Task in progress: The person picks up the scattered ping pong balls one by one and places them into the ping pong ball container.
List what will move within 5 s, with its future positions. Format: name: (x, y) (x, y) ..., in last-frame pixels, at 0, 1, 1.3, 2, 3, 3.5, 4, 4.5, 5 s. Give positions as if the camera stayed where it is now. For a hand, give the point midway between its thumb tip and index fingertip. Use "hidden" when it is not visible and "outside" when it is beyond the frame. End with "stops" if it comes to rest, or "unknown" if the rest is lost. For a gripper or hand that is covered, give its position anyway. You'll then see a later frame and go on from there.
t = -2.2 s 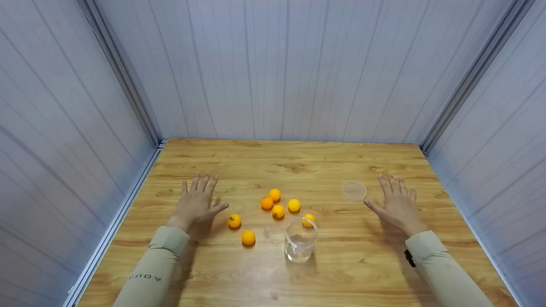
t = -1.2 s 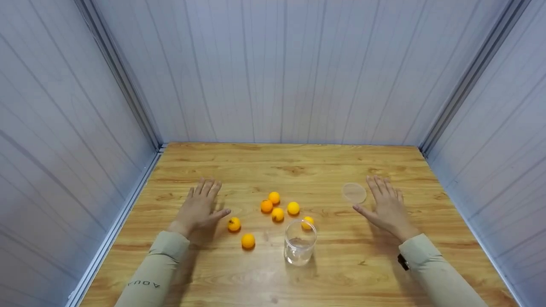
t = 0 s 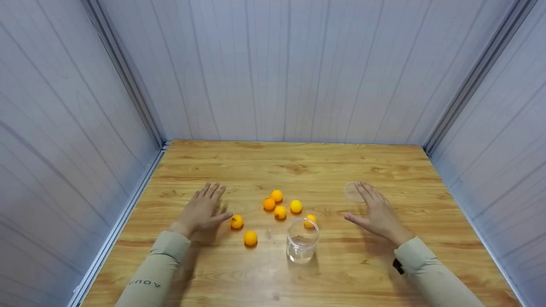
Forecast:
left hand: (225, 197) (226, 203) (225, 204) (225, 203) (229, 207) (229, 209) (230, 209) (231, 212) (233, 215)
right hand: (348, 198) (341, 204) (340, 206) (334, 209) (323, 220) (318, 225) (313, 230) (310, 233) (307, 234)

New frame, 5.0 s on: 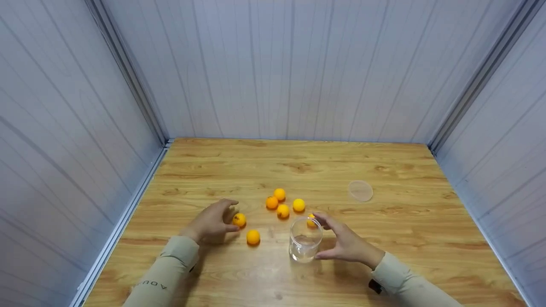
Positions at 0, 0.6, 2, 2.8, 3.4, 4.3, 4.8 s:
orange ping pong ball: (240, 220) (240, 220) (240, 219) (239, 212) (242, 205) (251, 204) (257, 204)
left hand: (236, 213) (240, 217) (239, 220) (240, 213) (242, 205) (253, 205) (259, 206)

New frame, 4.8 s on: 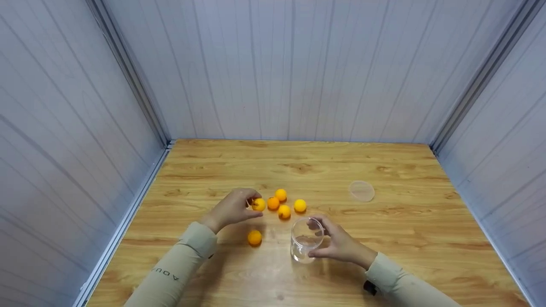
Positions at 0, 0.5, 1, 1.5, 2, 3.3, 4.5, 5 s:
orange ping pong ball: (258, 205) (263, 205) (267, 205) (274, 206) (280, 208) (294, 219) (301, 231) (302, 234)
left hand: (260, 206) (265, 207) (269, 208) (277, 208) (282, 209) (295, 221) (301, 233) (302, 233)

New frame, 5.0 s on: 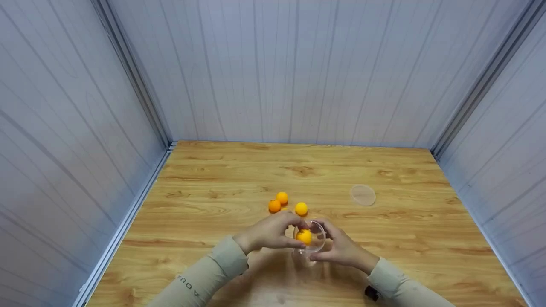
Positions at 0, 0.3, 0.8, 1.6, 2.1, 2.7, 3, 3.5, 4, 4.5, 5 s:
orange ping pong ball: (304, 237) (304, 239) (312, 250) stops
left hand: (304, 237) (304, 238) (303, 239) (301, 233) (298, 230) (290, 226) (288, 224) (283, 224) (272, 226) (265, 225) (260, 226)

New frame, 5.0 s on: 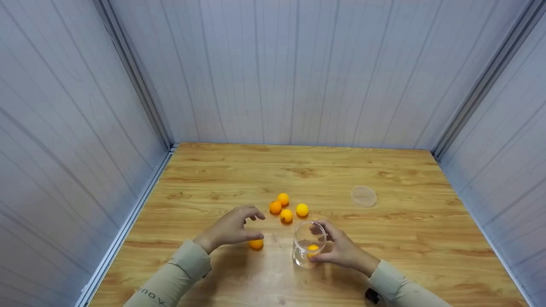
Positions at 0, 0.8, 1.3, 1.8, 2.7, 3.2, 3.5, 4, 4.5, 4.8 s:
orange ping pong ball: (257, 243) (257, 243) (257, 243) (257, 243) (258, 239) (259, 234) (261, 230) (267, 224) (272, 221) (275, 219)
left hand: (261, 226) (257, 230) (256, 236) (256, 240) (257, 240) (259, 234) (260, 231) (266, 226) (272, 222) (275, 222)

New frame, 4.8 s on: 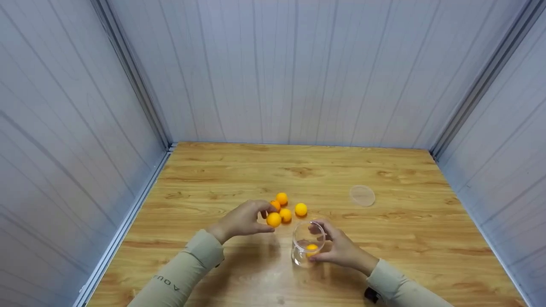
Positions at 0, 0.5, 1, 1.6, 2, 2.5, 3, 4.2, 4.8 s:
orange ping pong ball: (274, 219) (278, 218) (283, 216) (290, 216) (295, 219) (298, 223) (301, 227) (301, 242) (299, 253)
left hand: (274, 221) (278, 219) (283, 218) (290, 218) (295, 221) (298, 225) (301, 229) (302, 236) (303, 235)

